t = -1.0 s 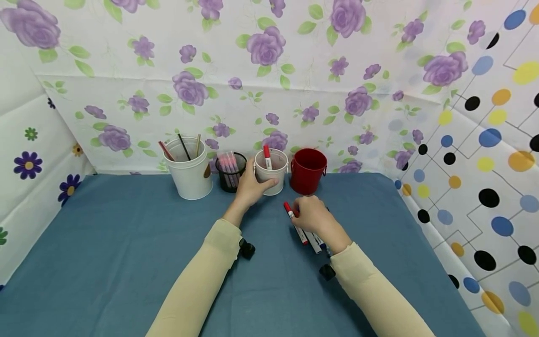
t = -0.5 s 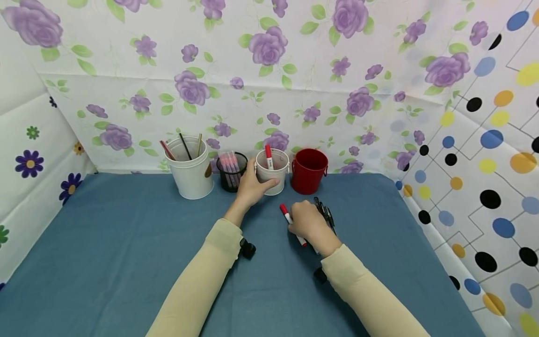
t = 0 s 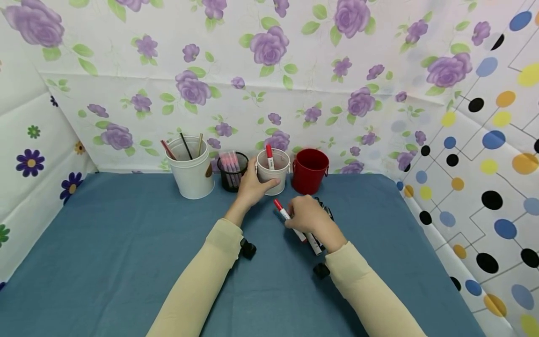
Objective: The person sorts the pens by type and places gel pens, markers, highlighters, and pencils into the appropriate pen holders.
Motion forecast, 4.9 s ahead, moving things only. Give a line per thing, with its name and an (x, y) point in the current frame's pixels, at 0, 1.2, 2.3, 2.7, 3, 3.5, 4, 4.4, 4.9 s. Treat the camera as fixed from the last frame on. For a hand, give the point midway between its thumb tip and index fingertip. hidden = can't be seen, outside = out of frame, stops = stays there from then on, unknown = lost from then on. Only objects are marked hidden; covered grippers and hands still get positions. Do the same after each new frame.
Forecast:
red-capped white marker: (290, 221) (284, 142) (273, 153) (270, 155) (270, 156) (271, 159) stops
right hand: (285, 219) (280, 145) (271, 156) (269, 160) (268, 161) (268, 160) (278, 165) (293, 191) (296, 208)

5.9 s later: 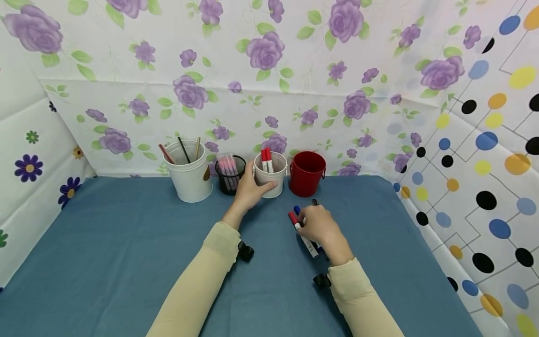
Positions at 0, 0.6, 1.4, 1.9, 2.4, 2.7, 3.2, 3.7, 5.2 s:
red-capped white marker: (302, 235) (299, 234) (301, 201) (301, 197) (302, 195) (302, 191) (297, 172) (289, 146) (276, 156)
right hand: (294, 224) (290, 226) (296, 197) (298, 192) (299, 189) (298, 185) (294, 167) (287, 143) (274, 155)

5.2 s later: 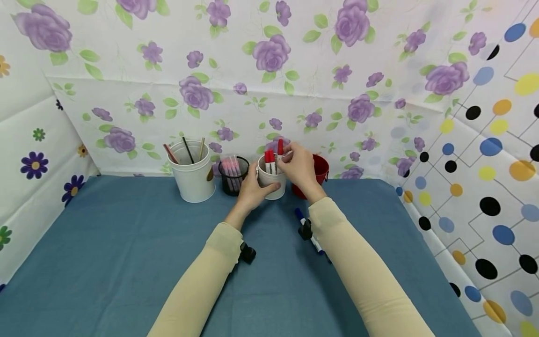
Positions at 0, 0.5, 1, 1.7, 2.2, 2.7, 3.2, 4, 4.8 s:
blue-capped white marker: (311, 233) (311, 233) (311, 233) (311, 233) (311, 233) (307, 231) (306, 232) (301, 202) (293, 152)
right hand: (278, 157) (278, 158) (289, 170) (297, 201) (298, 215) (298, 221) (297, 224) (295, 197) (290, 149)

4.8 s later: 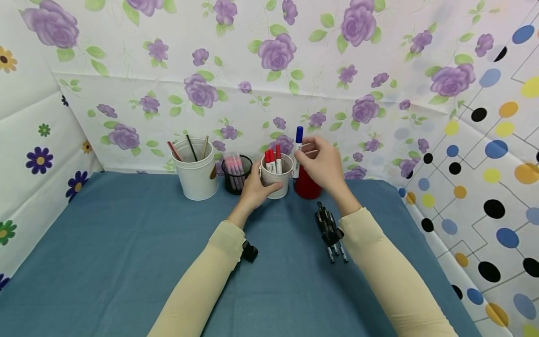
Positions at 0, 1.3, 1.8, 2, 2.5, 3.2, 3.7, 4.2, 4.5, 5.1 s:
blue-capped white marker: (297, 152) (286, 156) (281, 164) stops
left hand: (269, 170) (269, 171) (269, 171) (269, 170) (269, 171) (269, 169) (268, 169) (268, 171) (270, 168) (290, 168)
right hand: (294, 148) (283, 154) (285, 155) (289, 156) (298, 167) (318, 190) (322, 196) (322, 197) (324, 197) (329, 197)

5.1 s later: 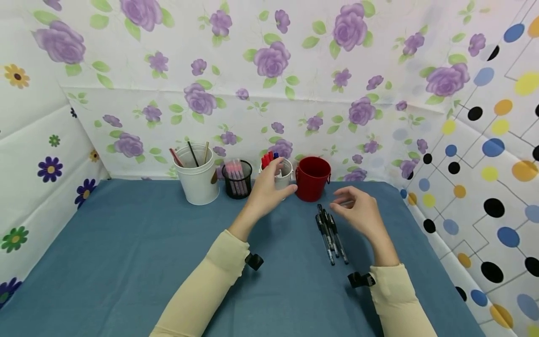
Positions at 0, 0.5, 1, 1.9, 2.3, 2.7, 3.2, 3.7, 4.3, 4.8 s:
black gel pen: (324, 240) (324, 240) (324, 240) (324, 240) (324, 240) (324, 240) (324, 240) (325, 239) (330, 234) (335, 190)
left hand: (287, 171) (302, 176) (305, 175) (308, 166) (311, 167) stops
right hand: (327, 199) (329, 203) (332, 208) (332, 215) (331, 216) (328, 218) (319, 228) (317, 229) (321, 226) (331, 184)

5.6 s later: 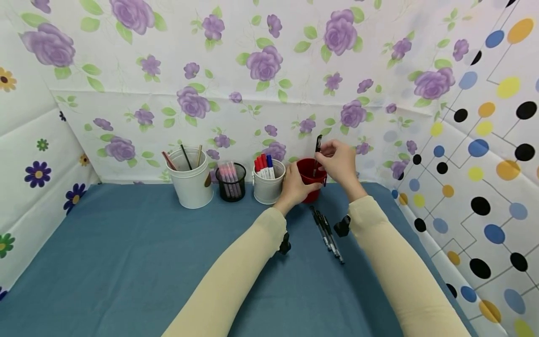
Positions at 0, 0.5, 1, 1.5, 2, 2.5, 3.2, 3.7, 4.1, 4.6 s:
black gel pen: (317, 155) (311, 162) (305, 166) stops
black gel pen: (321, 229) (321, 229) (321, 229) (321, 229) (321, 229) (319, 228) (322, 220) (327, 172) (323, 149) (315, 161)
right hand: (314, 153) (308, 165) (309, 165) (315, 181) (313, 216) (313, 222) (316, 213) (323, 170) (319, 151) (312, 163)

